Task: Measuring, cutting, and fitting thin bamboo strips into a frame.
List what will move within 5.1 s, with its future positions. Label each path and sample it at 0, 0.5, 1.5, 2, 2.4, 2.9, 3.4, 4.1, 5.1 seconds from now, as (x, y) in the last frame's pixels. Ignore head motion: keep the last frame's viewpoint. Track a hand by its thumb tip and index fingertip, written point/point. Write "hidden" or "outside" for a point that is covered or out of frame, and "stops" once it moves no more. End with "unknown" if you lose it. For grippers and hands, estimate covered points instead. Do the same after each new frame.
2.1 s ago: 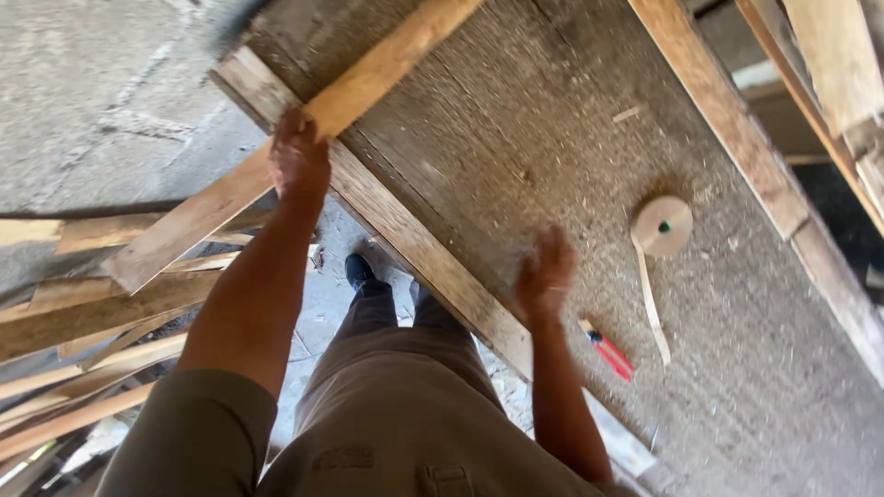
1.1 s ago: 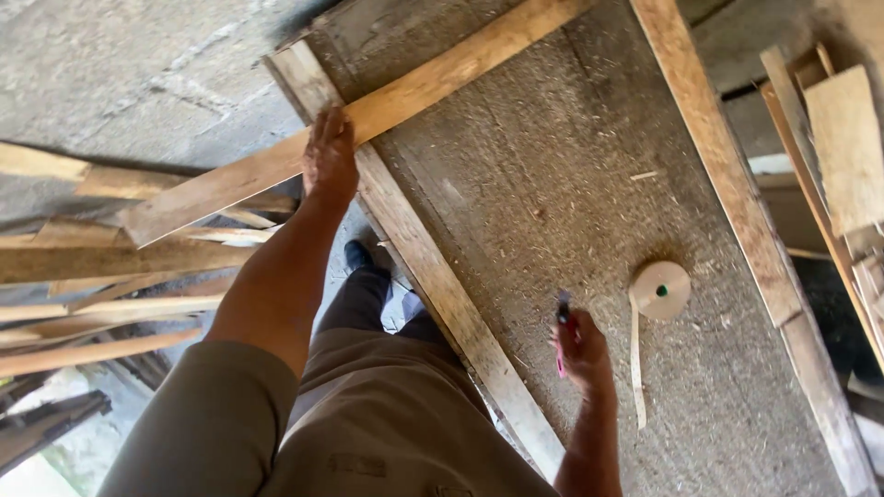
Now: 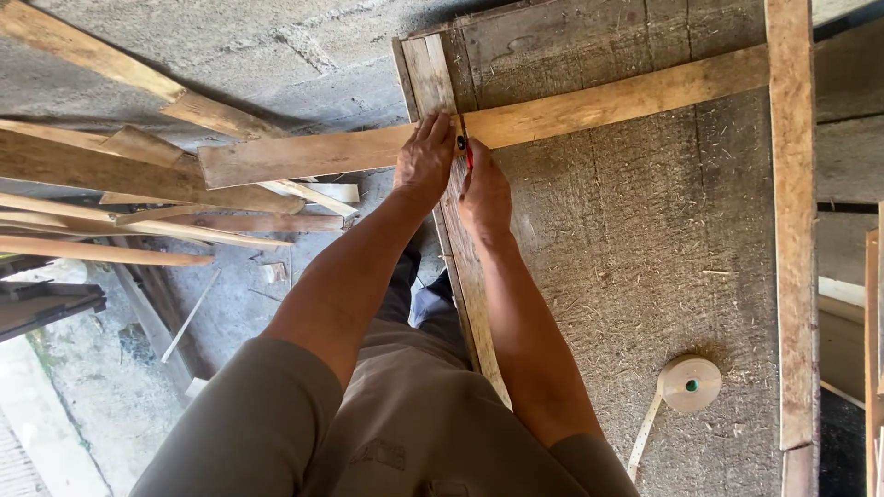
red utility knife: (467, 153) (465, 152) (466, 153) (467, 165) (468, 177) (467, 192) (455, 153) (453, 150) (455, 138)
right hand: (469, 168)/(473, 137) (470, 169)/(474, 136) (485, 183)/(475, 147) (482, 192)/(474, 161) (484, 198)/(477, 174) (480, 209)/(478, 182) (471, 172)/(471, 140) (471, 169)/(472, 138) (480, 163)/(472, 137)

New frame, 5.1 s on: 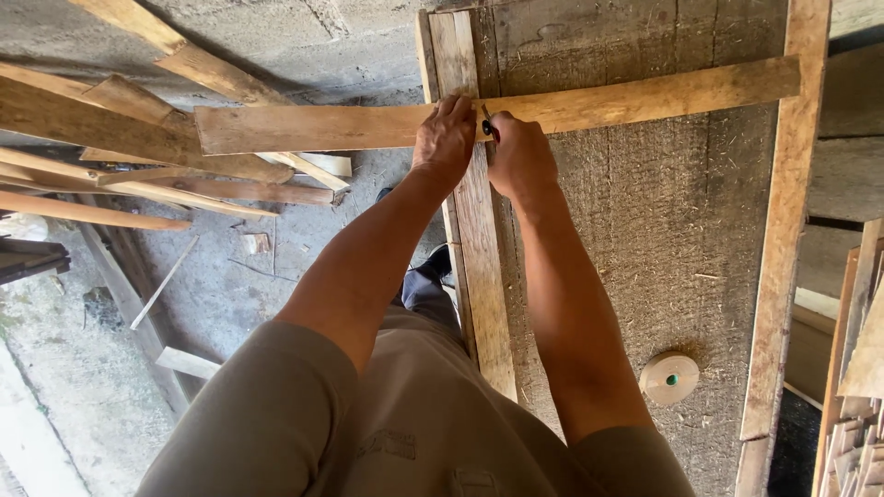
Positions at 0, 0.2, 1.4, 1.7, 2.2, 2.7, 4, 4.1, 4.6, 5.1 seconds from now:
red utility knife: (492, 130) (494, 134) (502, 180) (530, 225) (596, 350) (591, 378) (580, 395) stops
golden bamboo strip: (580, 108) (581, 106) (582, 103) (569, 87) (577, 80) (618, 142) (641, 233) (649, 228) (590, 123) (662, 215)
short pale bamboo offcut: hidden hidden hidden hidden hidden hidden hidden hidden (387, 288) (346, 249)
left hand: (460, 125)/(468, 104) (462, 127)/(468, 104) (468, 116)/(470, 110) (452, 126)/(459, 91) (470, 131)/(478, 84) (486, 215)/(485, 179) (506, 294)/(497, 295) (501, 272)/(490, 273) (478, 249)/(475, 249) (399, 194)/(406, 188)
right hand: (504, 151)/(496, 122) (506, 156)/(495, 133) (498, 202)/(501, 165) (516, 234)/(537, 208) (576, 349)/(595, 342) (566, 353)/(595, 359) (638, 221)/(627, 206) (648, 224)/(645, 211) (556, 214)/(556, 204) (634, 225)/(635, 205)

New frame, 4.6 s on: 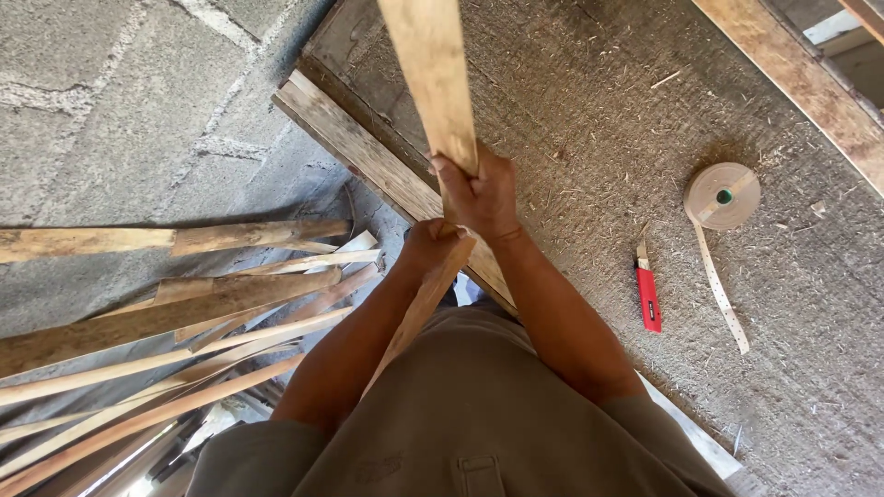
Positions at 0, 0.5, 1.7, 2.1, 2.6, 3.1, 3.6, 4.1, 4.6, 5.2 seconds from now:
golden bamboo strip: (434, 69) (540, 81) (538, 143) (569, 144) (597, 149) (592, 143) (549, 156) (569, 149) (559, 169) (571, 171)
short pale bamboo offcut: (418, 312) (360, 303) (285, 242) (291, 241) (294, 252) (317, 244) stops
left hand: (458, 229)/(460, 232) (357, 234)/(359, 226) (219, 269)/(218, 271) (206, 273)/(205, 270) (227, 273)/(226, 273) (233, 275)/(229, 274) (455, 288)/(461, 288) (474, 262)/(487, 257) (433, 221)/(445, 215) (445, 244)/(437, 218)
right hand: (447, 153)/(444, 146) (519, 107)/(520, 93) (496, 218)/(506, 216) (511, 234)/(520, 229) (540, 225)/(539, 221) (552, 210)/(543, 200) (523, 199)/(493, 169) (545, 188)/(532, 171) (537, 196)/(540, 192) (536, 199)/(538, 196)

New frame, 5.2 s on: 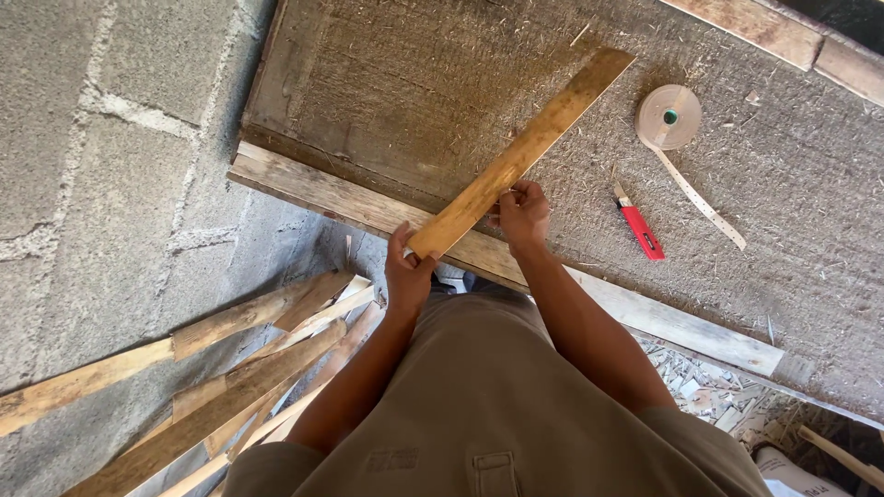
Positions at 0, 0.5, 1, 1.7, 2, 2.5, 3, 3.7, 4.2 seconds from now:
golden bamboo strip: (525, 152) (512, 143) (520, 127) (530, 120) (529, 113) (537, 134) (517, 160) (518, 139) (513, 150)
left hand: (436, 253)/(420, 232) (430, 243)/(436, 248) (414, 222)/(427, 218) (420, 227)/(430, 227) (418, 224)/(428, 219) (458, 242)/(433, 209) (416, 228)/(427, 220) (422, 223)/(442, 223) (410, 245)/(414, 247)
right hand: (503, 187)/(504, 184) (487, 159)/(498, 141) (436, 150)/(459, 123) (446, 148)/(461, 117) (450, 144)/(473, 105) (516, 163)/(543, 145) (556, 95)/(575, 78) (514, 85)/(538, 73) (529, 89)/(542, 74)

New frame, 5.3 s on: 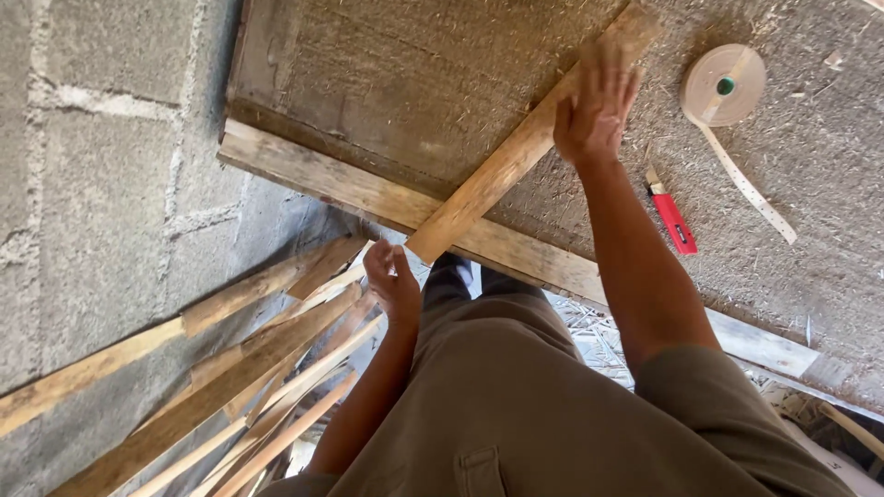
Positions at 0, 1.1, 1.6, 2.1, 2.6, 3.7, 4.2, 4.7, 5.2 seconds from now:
left hand: (416, 251)/(389, 235) (389, 229)/(382, 214) (385, 231)/(399, 233) (393, 242)/(400, 236) (399, 236)/(403, 242) (403, 221)/(417, 244) (401, 217)/(414, 247) (401, 224)/(413, 249) (395, 226)/(399, 225)
right hand: (568, 84)/(597, 43) (404, 203)/(416, 189) (389, 204)/(405, 190) (392, 196)/(398, 173) (388, 195)/(395, 173) (389, 181)/(402, 157) (392, 187)/(403, 165) (401, 188)/(409, 165) (548, 228)/(550, 215)

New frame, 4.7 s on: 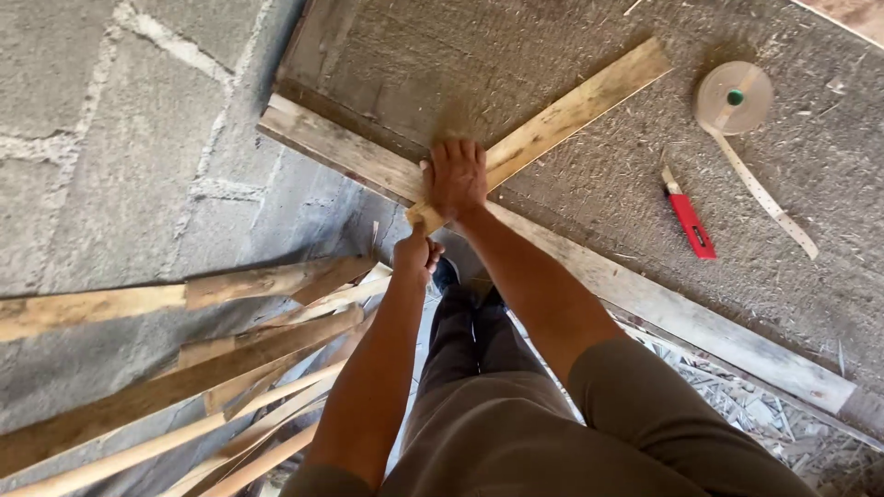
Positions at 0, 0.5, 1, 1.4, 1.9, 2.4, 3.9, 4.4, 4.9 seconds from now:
golden bamboo strip: (539, 134) (538, 139) (531, 137) (538, 129) (491, 108) outside outside outside outside
left hand: (416, 222)/(424, 247) (411, 220)/(414, 222) (415, 231)/(415, 225) (415, 236)/(420, 236) (396, 207)/(400, 206) (327, 116)/(330, 114) (309, 89)/(280, 75) (309, 86)/(286, 80) (313, 86)/(292, 83)
right hand: (426, 169)/(436, 150) (560, 208)/(563, 194) (495, 213)/(504, 186) (482, 189)/(493, 178) (466, 167)/(470, 162) (484, 206)/(501, 186) (506, 218)/(525, 200) stops

